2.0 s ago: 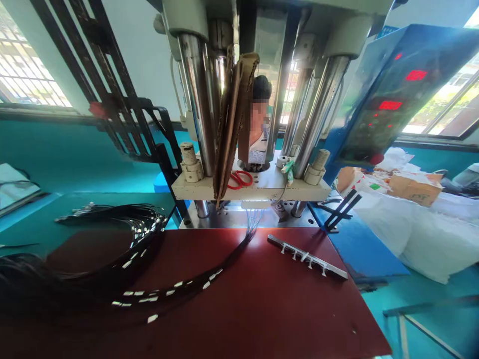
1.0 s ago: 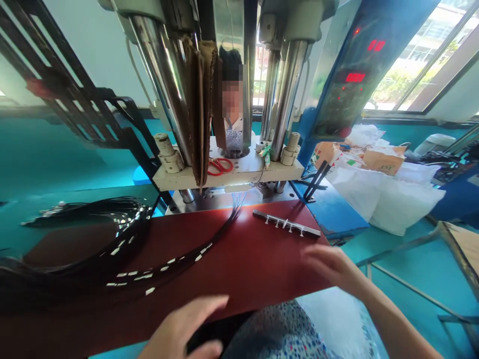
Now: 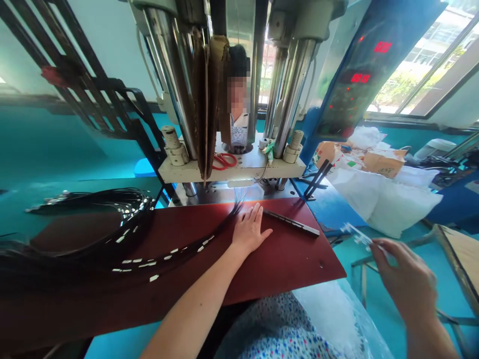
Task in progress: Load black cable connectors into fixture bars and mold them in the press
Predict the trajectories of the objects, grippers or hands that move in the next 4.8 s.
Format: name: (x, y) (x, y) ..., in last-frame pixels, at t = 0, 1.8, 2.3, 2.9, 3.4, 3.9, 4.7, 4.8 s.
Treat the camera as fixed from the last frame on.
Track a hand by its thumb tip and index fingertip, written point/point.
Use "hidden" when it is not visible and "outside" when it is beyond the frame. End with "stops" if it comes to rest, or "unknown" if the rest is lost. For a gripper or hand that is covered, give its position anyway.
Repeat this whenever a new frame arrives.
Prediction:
bundle of black cables with metal connectors: hidden hidden hidden (207, 288) (213, 262) (224, 265) (221, 253) (221, 253)

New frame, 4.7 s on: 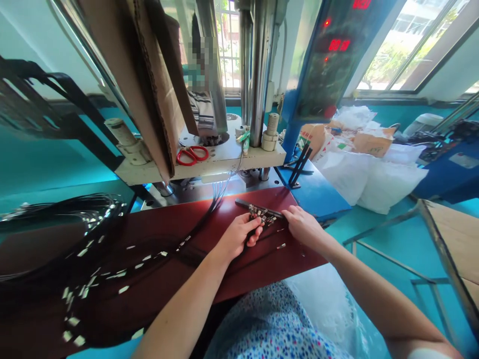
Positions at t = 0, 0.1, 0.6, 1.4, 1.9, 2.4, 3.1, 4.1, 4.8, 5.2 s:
dark metal fixture bar: (268, 212) (270, 213) (292, 220) (275, 219) (274, 220) (277, 220) (276, 220) (270, 220) stops
left hand: (264, 218)/(259, 222) (265, 219)/(260, 224) (271, 227)/(267, 232) (276, 246)/(274, 247) (273, 229)/(273, 235) (279, 237)/(276, 240) (268, 220)/(269, 226) (271, 232)/(267, 238) (268, 220)/(265, 229) (271, 223)/(269, 233)
right hand: (293, 220)/(284, 217) (293, 224)/(288, 222) (292, 239)/(289, 236) (282, 231)/(272, 236) (282, 231)/(272, 237) (284, 232)/(278, 219) (283, 231)/(276, 220) stops

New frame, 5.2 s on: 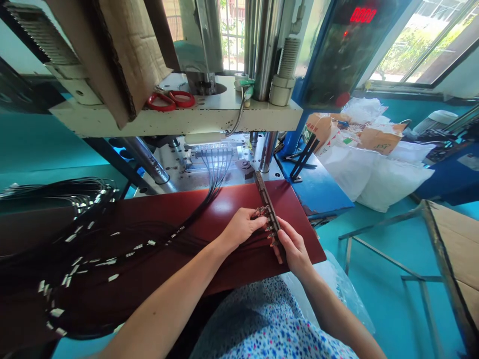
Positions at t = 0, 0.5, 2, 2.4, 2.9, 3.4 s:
dark metal fixture bar: (270, 216) (273, 215) (264, 220) (261, 220) (261, 220) (257, 223)
left hand: (270, 219)/(266, 228) (252, 197)/(255, 205) (256, 206)/(249, 214) (254, 207)/(248, 216) (249, 204)/(242, 212) (247, 207)/(239, 213)
right hand: (280, 230)/(272, 217) (281, 229)/(275, 217) (277, 234)/(270, 220) (272, 236)/(266, 220) (275, 234)/(268, 221) (270, 235)/(263, 222)

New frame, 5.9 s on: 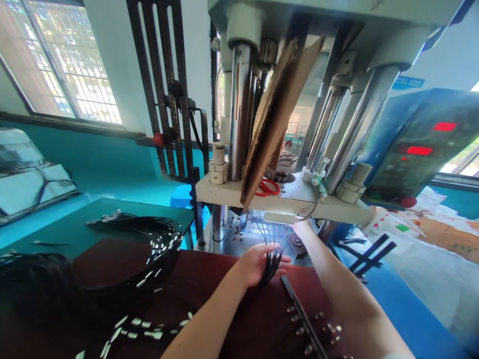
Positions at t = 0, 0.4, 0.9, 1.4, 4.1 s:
dark metal fixture bar: (273, 221) (283, 239) (332, 283) (353, 317) (328, 295)
bundle of black cables with metal connectors: (187, 299) (187, 299) (187, 299) (187, 299) (225, 330)
small bunch of black cables with white labels: (263, 274) (301, 314) outside outside (111, 294)
left hand: (277, 245)/(282, 249) (310, 283)/(316, 294) outside outside (211, 343)/(220, 316)
right hand: (290, 203)/(286, 208) (312, 236)/(311, 238) (385, 302)/(374, 300) (395, 335)/(382, 320) unknown

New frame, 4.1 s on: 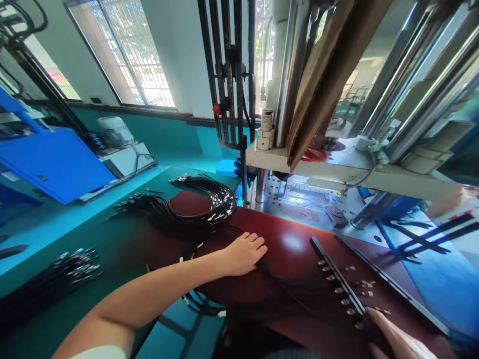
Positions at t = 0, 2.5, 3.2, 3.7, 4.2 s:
bundle of black cables with metal connectors: (263, 269) (278, 222) (275, 223) stops
left hand: (259, 267)/(265, 253) (307, 215)/(300, 215) (306, 204)/(301, 206) unknown

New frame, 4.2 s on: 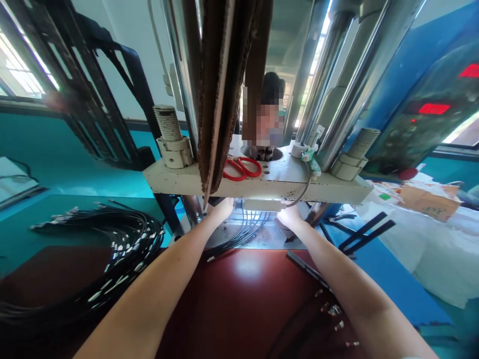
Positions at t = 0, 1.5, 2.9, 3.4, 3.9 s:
left hand: (234, 199)/(235, 203) (273, 227)/(274, 228) (261, 216)/(263, 217) stops

